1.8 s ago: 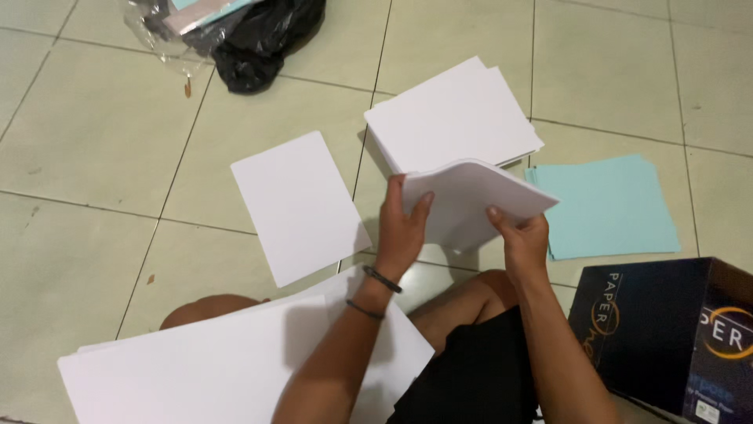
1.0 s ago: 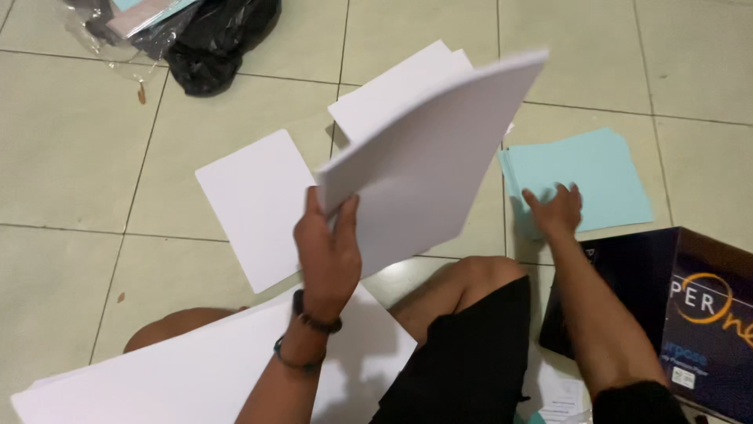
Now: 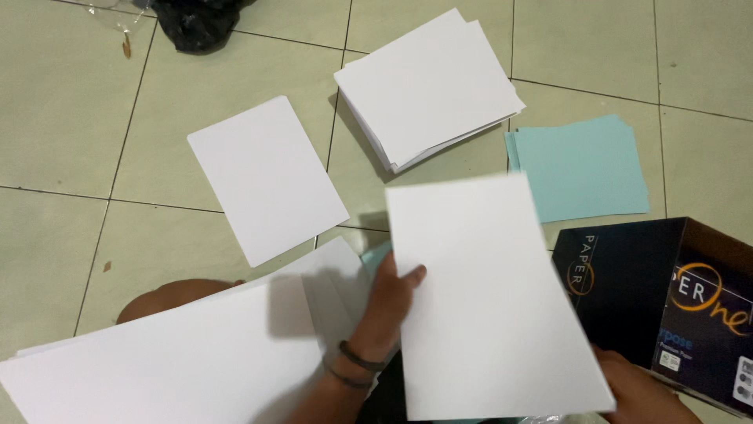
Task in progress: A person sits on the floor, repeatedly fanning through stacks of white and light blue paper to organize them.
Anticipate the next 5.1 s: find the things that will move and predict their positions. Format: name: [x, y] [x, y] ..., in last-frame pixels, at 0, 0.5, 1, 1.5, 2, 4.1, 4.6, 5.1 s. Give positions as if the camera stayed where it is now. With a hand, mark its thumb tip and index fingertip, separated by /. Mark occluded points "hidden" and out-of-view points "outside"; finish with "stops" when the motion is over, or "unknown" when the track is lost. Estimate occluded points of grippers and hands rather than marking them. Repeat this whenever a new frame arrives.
thin stack of white paper: [488, 297] [477, 296] [563, 226] [480, 182] [496, 178] [218, 178] stops
light blue sheet: [376, 259] [459, 407] [460, 191] hidden hidden hidden hidden hidden
loose white sheet: hidden hidden hidden hidden hidden outside outside [211, 375]
left hand: [425, 274]/[424, 256] [427, 279]/[424, 271] [458, 238]/[416, 182] [428, 196]/[421, 176] [431, 190]/[428, 185] outside outside outside
right hand: [565, 397]/[545, 369] [524, 284]/[540, 255] [580, 254]/[601, 224] [507, 192]/[521, 170] [502, 189]/[512, 171] [343, 208]/[338, 199] [347, 266]/[333, 260] [346, 339]/[350, 334]

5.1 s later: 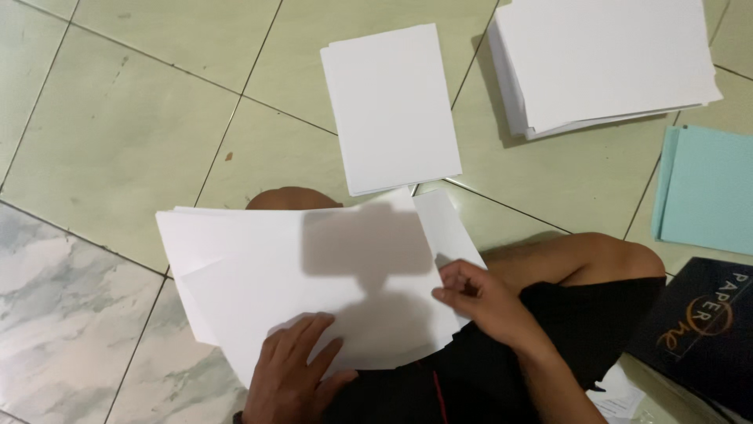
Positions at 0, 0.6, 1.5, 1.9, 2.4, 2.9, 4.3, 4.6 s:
large spread stack of white paper: [324, 283] [318, 285] [357, 245] [345, 246] [352, 239] [347, 238] [375, 239] [335, 261]
loose white sheet: [312, 289] [335, 285] hidden hidden hidden hidden hidden hidden
left hand: [356, 375]/[339, 346] [382, 217]/[370, 225] [325, 139]/[332, 181] [394, 199]/[350, 140] [368, 223]/[338, 152] [333, 139]/[323, 178] [321, 160]/[322, 198] [332, 146]/[329, 186]
right hand: [438, 298]/[442, 294] [454, 260]/[464, 245] [496, 249]/[455, 266] [481, 251]/[430, 239] [454, 266]/[435, 241] [456, 280]/[435, 244] [463, 265]/[469, 238] [447, 263]/[461, 253]

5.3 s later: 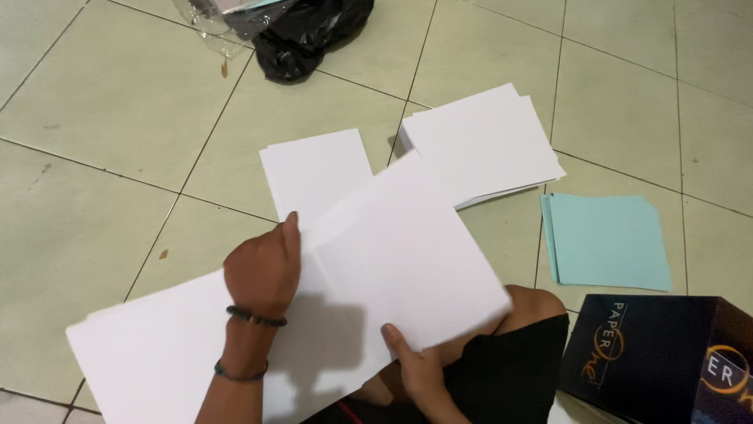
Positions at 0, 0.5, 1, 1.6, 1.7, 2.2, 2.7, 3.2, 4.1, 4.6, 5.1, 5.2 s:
large spread stack of white paper: [318, 306] [315, 320] [331, 323] [329, 339] [330, 340] [334, 336] [337, 336] [333, 336] stops
left hand: [291, 230]/[285, 267] [289, 229]/[278, 267] [282, 254]/[268, 289] [293, 264]/[275, 297] stops
right hand: [392, 336]/[407, 316] [400, 336]/[414, 316] [537, 333]/[490, 330] [503, 386]/[465, 368] [503, 386]/[469, 373] [490, 356]/[480, 290] [493, 375]/[463, 342] [488, 364]/[459, 337] [482, 362]/[456, 326] [476, 361]/[461, 309] [469, 382]/[445, 337] [471, 380]/[446, 338]

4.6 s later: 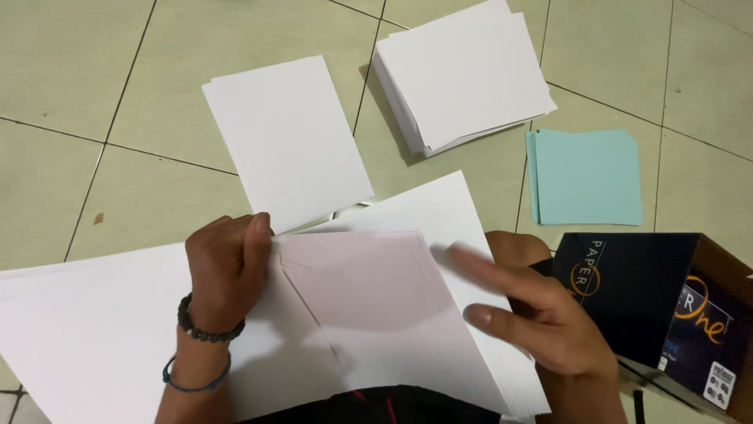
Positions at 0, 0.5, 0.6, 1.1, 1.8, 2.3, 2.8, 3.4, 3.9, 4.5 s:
right hand: [475, 327]/[458, 271] [472, 356]/[443, 307] [473, 353]/[444, 307] [467, 361]/[439, 302] [465, 357]/[439, 304] [457, 344]/[441, 285] [451, 357]/[428, 298] [452, 337]/[424, 297] [448, 346]/[428, 294] [443, 350]/[420, 292]

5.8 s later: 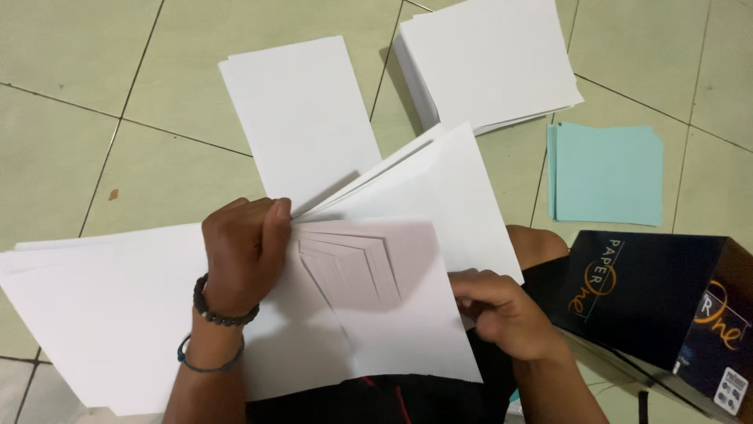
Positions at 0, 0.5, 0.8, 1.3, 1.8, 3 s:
large spread stack of white paper: [308, 294] [310, 295] [307, 295] [303, 293] [279, 297] [330, 257]
left hand: [277, 212]/[252, 252] [277, 212]/[253, 253] [276, 213]/[252, 252] [279, 208]/[255, 251] [304, 204]/[312, 177] [258, 234]/[259, 256]
right hand: [465, 325]/[429, 297] [456, 313]/[459, 327] [455, 313]/[433, 280] [440, 284]/[458, 210] [429, 262]/[417, 233] [417, 280]/[422, 257]

